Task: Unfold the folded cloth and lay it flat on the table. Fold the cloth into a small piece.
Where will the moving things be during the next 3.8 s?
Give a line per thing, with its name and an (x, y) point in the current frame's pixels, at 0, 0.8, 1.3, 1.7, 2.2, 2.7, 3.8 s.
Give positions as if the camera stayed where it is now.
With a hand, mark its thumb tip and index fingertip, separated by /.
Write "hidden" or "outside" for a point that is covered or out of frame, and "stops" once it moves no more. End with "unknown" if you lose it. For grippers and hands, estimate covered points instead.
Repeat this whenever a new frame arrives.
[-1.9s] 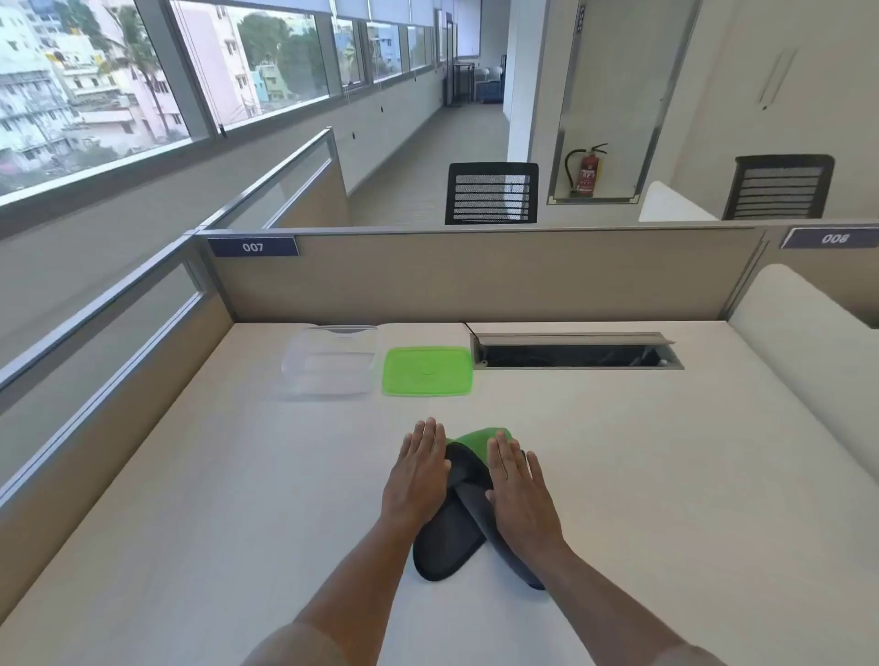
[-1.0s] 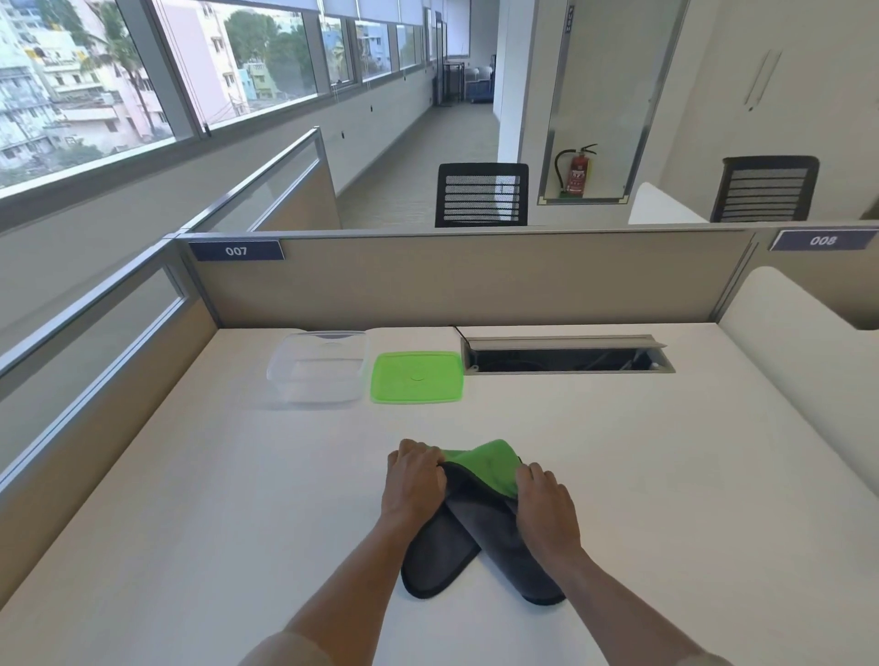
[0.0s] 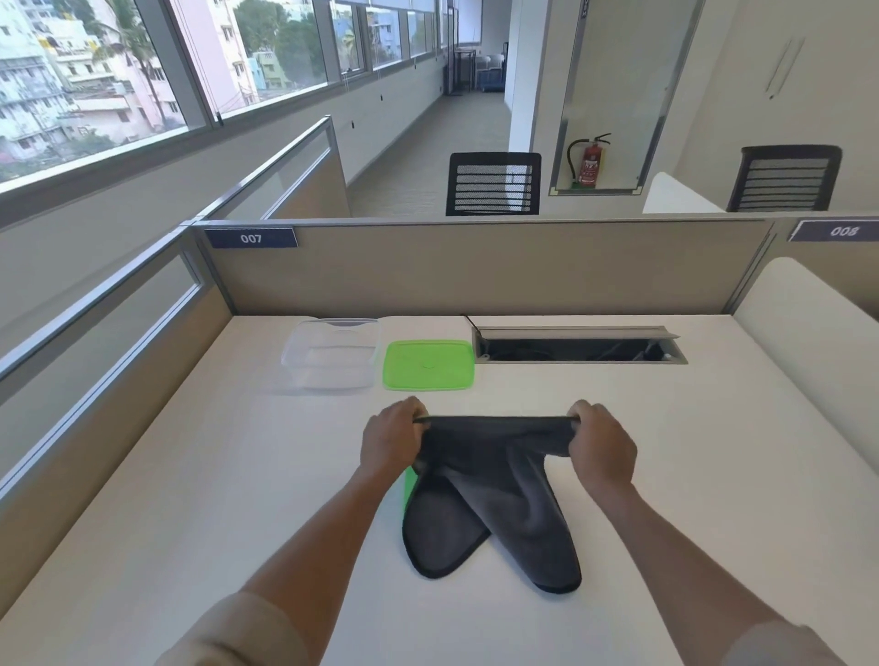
dark grey and green cloth: (492, 488) (504, 390) (497, 432) (499, 483) (489, 470) stops
left hand: (421, 419)/(421, 416) (361, 307)/(368, 307) (362, 415)/(367, 414) (373, 446)/(376, 447) (379, 423)/(379, 426) (385, 428)/(385, 430) (405, 433)/(390, 435)
right hand: (590, 431)/(577, 425) (646, 291)/(630, 282) (643, 438)/(635, 435) (625, 483)/(630, 464) (589, 428)/(598, 417) (579, 422)/(587, 413) (387, 511)/(400, 478)

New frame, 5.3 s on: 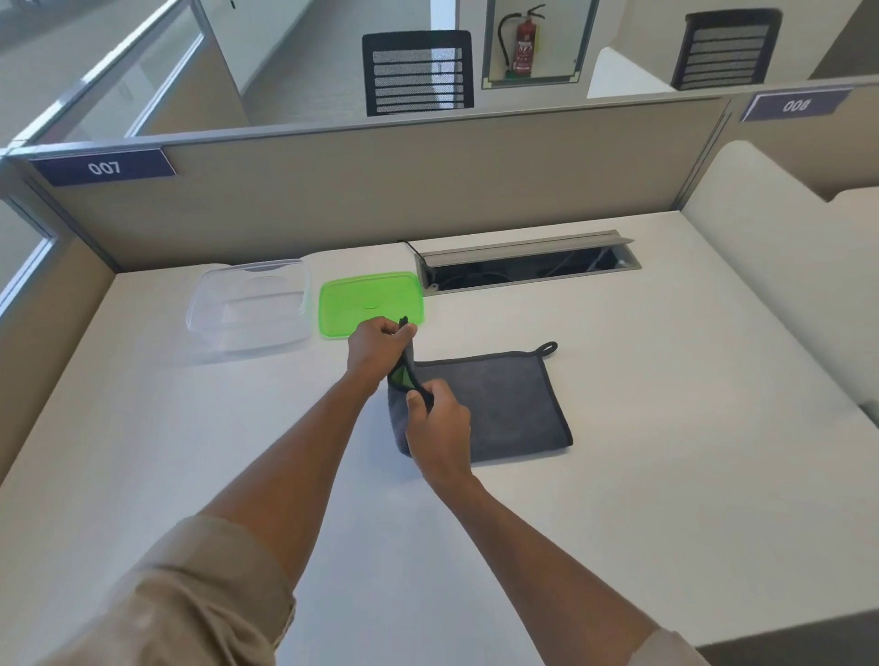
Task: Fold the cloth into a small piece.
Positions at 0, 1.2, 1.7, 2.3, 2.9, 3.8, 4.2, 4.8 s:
dark grey and green cloth: (481, 405) (512, 402) (526, 400) (512, 400) (514, 400) (512, 403) (513, 384) (510, 370)
left hand: (412, 327)/(400, 343) (539, 348)/(536, 366) (519, 360)/(522, 359) (517, 430)/(488, 392) (494, 456)/(494, 443) (481, 468)/(475, 420) (466, 395)/(462, 400) (459, 356)/(450, 384)
right hand: (419, 394)/(417, 401) (585, 437)/(585, 446) (561, 434)/(557, 406) (542, 464)/(549, 415) (559, 461)/(541, 437) (574, 421)/(555, 408) (557, 385)/(563, 379) (551, 351)/(561, 353)

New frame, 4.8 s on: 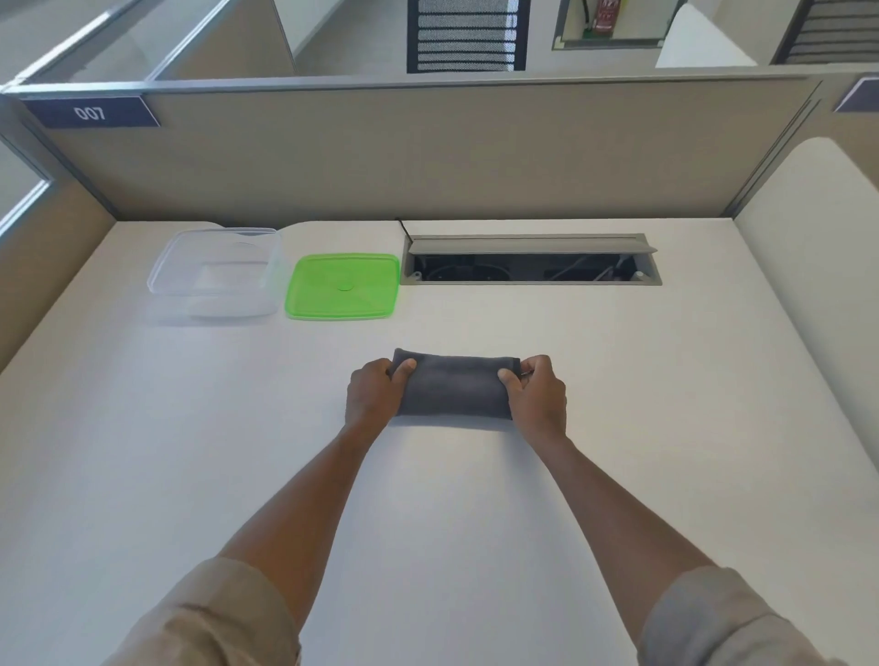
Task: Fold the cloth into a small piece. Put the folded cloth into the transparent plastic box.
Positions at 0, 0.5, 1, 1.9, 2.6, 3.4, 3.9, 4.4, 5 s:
dark grey and green cloth: (456, 386) (458, 380) (453, 384) (430, 401) (347, 399) (215, 299) (212, 252) (229, 272) (228, 275)
left hand: (406, 360)/(389, 389) (406, 359)/(391, 378) (404, 355)/(393, 383) (370, 372)/(375, 387) (284, 368)/(280, 379) (142, 281)/(141, 290) (153, 233)/(148, 237) (181, 251)/(171, 248) (212, 259)/(214, 272)
right hand: (508, 371)/(521, 375) (546, 382)/(546, 393) (485, 373)/(519, 374) (464, 392)/(493, 397) (383, 392)/(404, 386) (263, 282)/(264, 279) (246, 235)/(256, 230) (259, 247)/(264, 242) (232, 264)/(234, 265)

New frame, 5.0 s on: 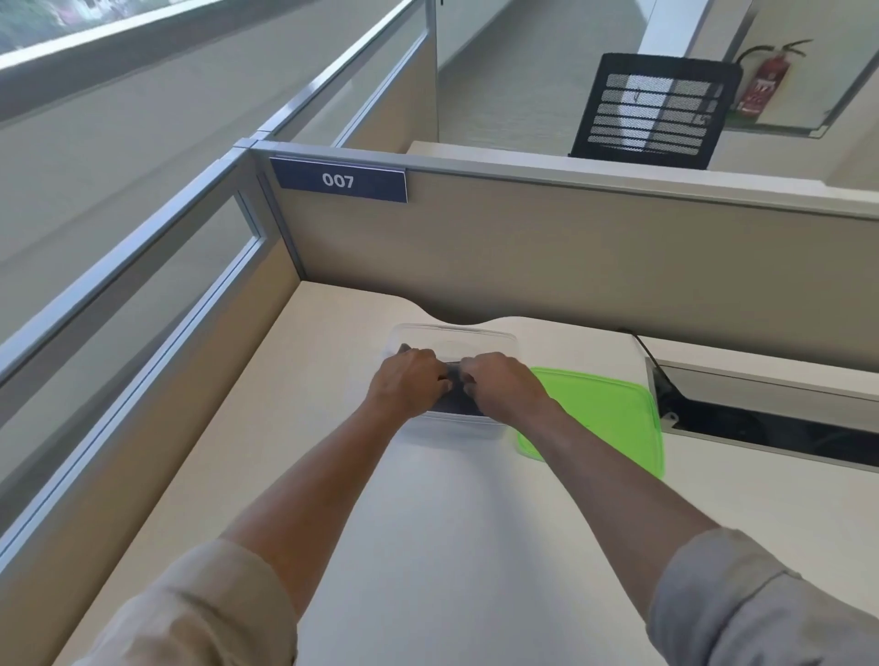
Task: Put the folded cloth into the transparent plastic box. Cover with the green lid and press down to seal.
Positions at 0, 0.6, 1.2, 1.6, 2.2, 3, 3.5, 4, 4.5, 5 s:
green plastic lid: (593, 419) (593, 419) (593, 419) (593, 419) (588, 427) (672, 427) (605, 379) (465, 359) (450, 366) (456, 372)
left hand: (445, 370)/(436, 381) (435, 388)/(441, 364) (497, 375)/(495, 369) (582, 437)/(588, 410) (538, 460)/(553, 458) (605, 437)/(608, 422) (530, 394)/(510, 347) (399, 364)/(379, 322) (387, 359)/(377, 338) (405, 371)/(385, 345)
right hand: (473, 383)/(473, 383) (481, 390)/(472, 383) (542, 373)/(524, 366) (639, 409)/(615, 372) (698, 478)/(657, 442) (772, 442)/(757, 430) (723, 397)/(714, 391) (547, 350)/(550, 328) (508, 354)/(518, 333) (524, 362)/(526, 335)

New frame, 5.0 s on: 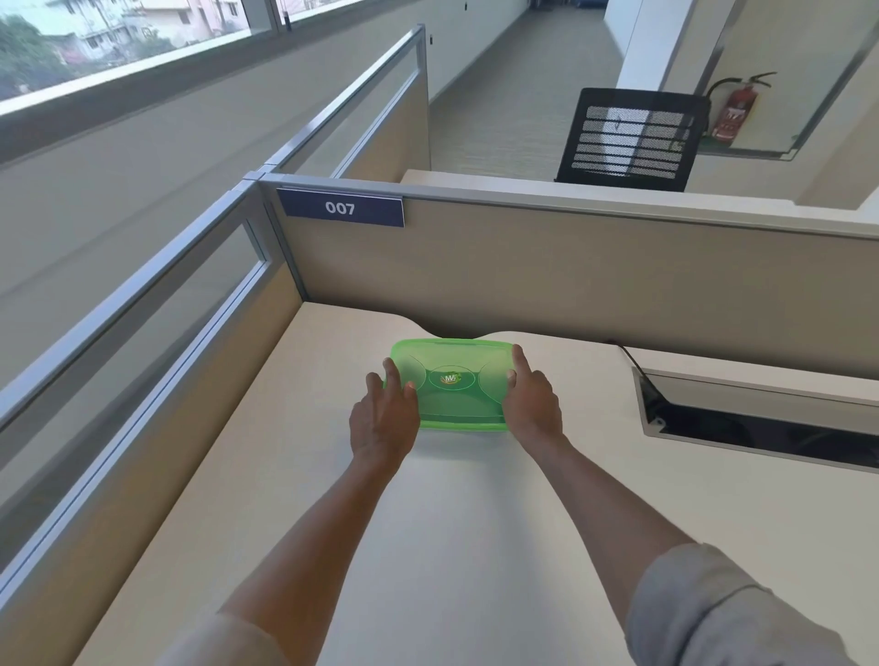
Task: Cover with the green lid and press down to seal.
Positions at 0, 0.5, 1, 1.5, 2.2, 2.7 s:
left hand: (405, 382)/(385, 359) (403, 383)/(388, 348) (407, 380)/(389, 346) (419, 378)/(399, 338) (460, 384)/(443, 352) (459, 368)/(442, 321)
right hand: (517, 372)/(518, 348) (519, 376)/(519, 347) (518, 377)/(518, 347) (496, 375)/(515, 345) (471, 379)/(479, 349) (482, 365)/(496, 329)

